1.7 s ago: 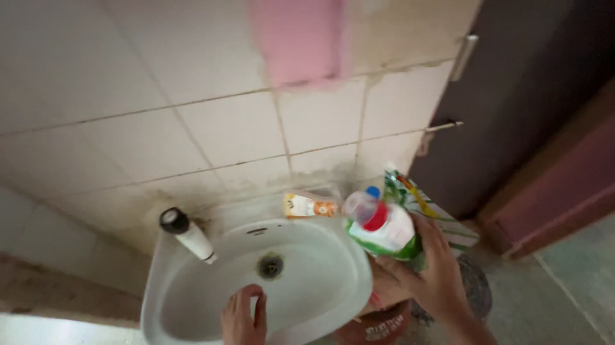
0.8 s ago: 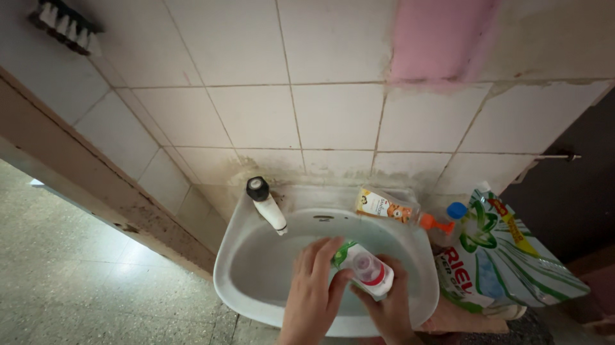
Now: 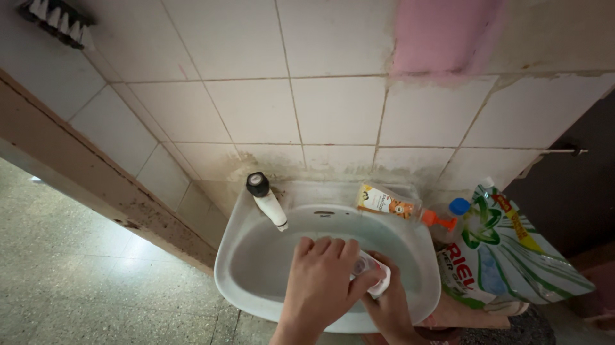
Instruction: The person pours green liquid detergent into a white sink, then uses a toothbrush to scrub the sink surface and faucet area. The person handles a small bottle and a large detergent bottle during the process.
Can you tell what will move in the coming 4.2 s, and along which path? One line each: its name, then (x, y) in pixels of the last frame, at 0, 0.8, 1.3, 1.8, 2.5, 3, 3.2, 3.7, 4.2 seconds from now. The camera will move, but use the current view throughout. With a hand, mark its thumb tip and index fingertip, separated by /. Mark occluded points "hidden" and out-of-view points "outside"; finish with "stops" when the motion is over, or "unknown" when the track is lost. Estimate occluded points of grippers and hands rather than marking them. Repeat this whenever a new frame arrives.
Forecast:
green cleaner bottle with red nozzle: (378, 276) (373, 275) (368, 280) (357, 268) (365, 274) (356, 269) (357, 269) (363, 263) (368, 257)
small clear bottle cap: (361, 265) (356, 271) (353, 284) (348, 278) (351, 279) (321, 261) (321, 261) (312, 263) (301, 290)
left hand: (377, 273)/(352, 255) (368, 288)/(367, 258) (347, 301)/(361, 277) (358, 295)/(344, 260) (348, 294)/(356, 262) (310, 261)/(320, 248) (299, 261)/(320, 263) (297, 268)/(308, 266) (290, 294)/(300, 289)
right hand: (356, 287)/(376, 256) (358, 285)/(374, 255) (352, 291)/(365, 260) (355, 289)/(367, 258) (355, 288)/(374, 256) (349, 288)/(371, 255) (349, 288)/(374, 255) (357, 283)/(367, 261) (359, 275)/(370, 258)

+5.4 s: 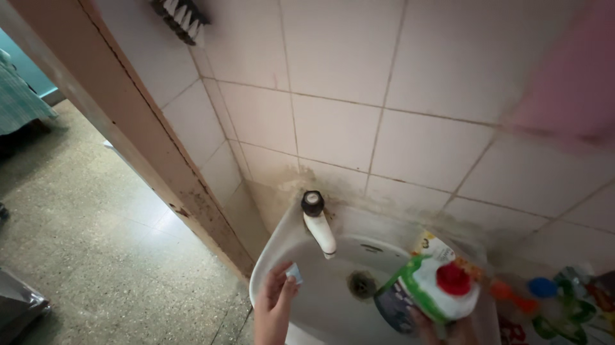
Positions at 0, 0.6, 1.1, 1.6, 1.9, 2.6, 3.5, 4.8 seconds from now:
green cleaner bottle with red nozzle: (423, 293) (404, 255) (390, 253) (400, 244) (398, 240) (394, 233) (394, 235) (403, 234)
right hand: (419, 289)/(448, 272) (409, 269)/(424, 243) (385, 259)/(393, 227) (379, 244)/(391, 229) (375, 239)/(386, 224) (368, 232)/(379, 216) (367, 231)/(376, 217) (376, 231)/(384, 215)

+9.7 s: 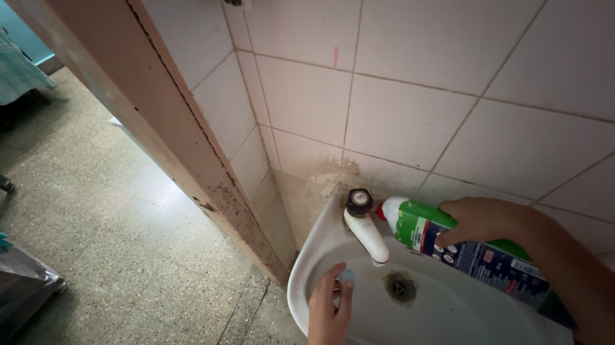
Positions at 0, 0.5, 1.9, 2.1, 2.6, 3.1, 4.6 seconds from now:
green cleaner bottle with red nozzle: (473, 254) (474, 256) (477, 251) (478, 250) (478, 250) (475, 252) (498, 246)
right hand: (439, 246)/(441, 228) (441, 250)/(444, 232) (447, 244)/(446, 227) (446, 244)/(447, 227) (447, 243)/(446, 226) (449, 249)/(446, 229) (460, 244)/(457, 220)

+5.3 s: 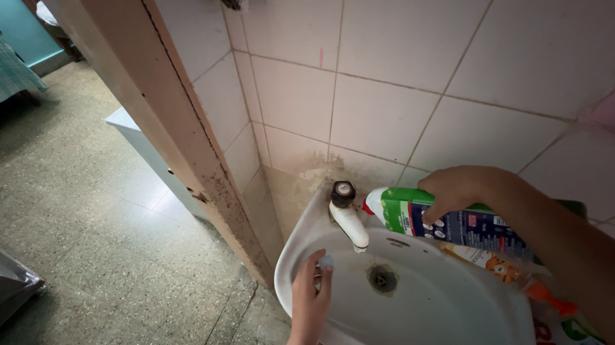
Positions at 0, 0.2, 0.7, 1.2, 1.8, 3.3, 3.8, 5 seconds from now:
green cleaner bottle with red nozzle: (465, 224) (463, 224) (463, 225) (463, 224) (489, 240) (518, 258) (531, 268) (577, 306)
small clear bottle cap: (326, 262) (326, 262) (327, 262) (328, 262) (327, 262) (331, 263) (331, 263) (441, 320)
left hand: (328, 266)/(323, 252) (329, 266)/(323, 252) (329, 266)/(324, 252) (330, 267)/(325, 252) (328, 267)/(324, 253) (333, 267)/(329, 252) (332, 267)/(328, 254) (448, 293)/(449, 297)
right hand: (430, 224)/(429, 204) (428, 224)/(427, 203) (428, 224)/(427, 202) (430, 222)/(430, 203) (454, 234)/(457, 215) (483, 249)/(481, 229) (496, 258)/(499, 240) (538, 270)/(546, 265)

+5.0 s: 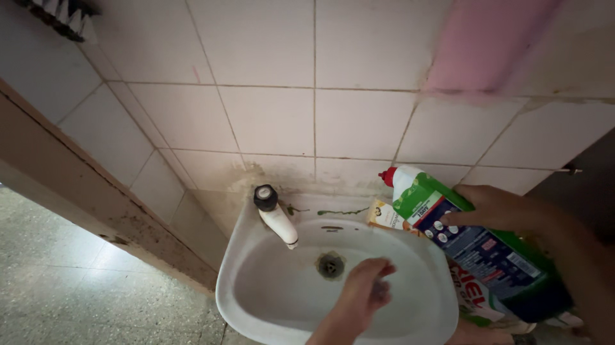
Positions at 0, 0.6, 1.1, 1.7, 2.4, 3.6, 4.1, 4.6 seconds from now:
green cleaner bottle with red nozzle: (474, 241) (504, 241) (530, 250) (485, 233) (480, 230) (514, 233) (538, 244) (551, 262)
hand soap bottle with orange pump: (396, 218) (411, 223) (370, 268) (309, 300) (310, 310) stops
left hand: (381, 262)/(384, 264) (427, 220)/(429, 233) (365, 278)/(364, 289) (310, 314)/(317, 318) (317, 315)/(316, 324) (313, 314)/(312, 323) stops
right hand: (440, 220)/(450, 214) (469, 219)/(481, 212) (491, 238)/(496, 226) (447, 230)/(446, 214) (442, 228)/(442, 213) (480, 226)/(481, 213) (502, 241)/(503, 225) (523, 262)/(524, 241)

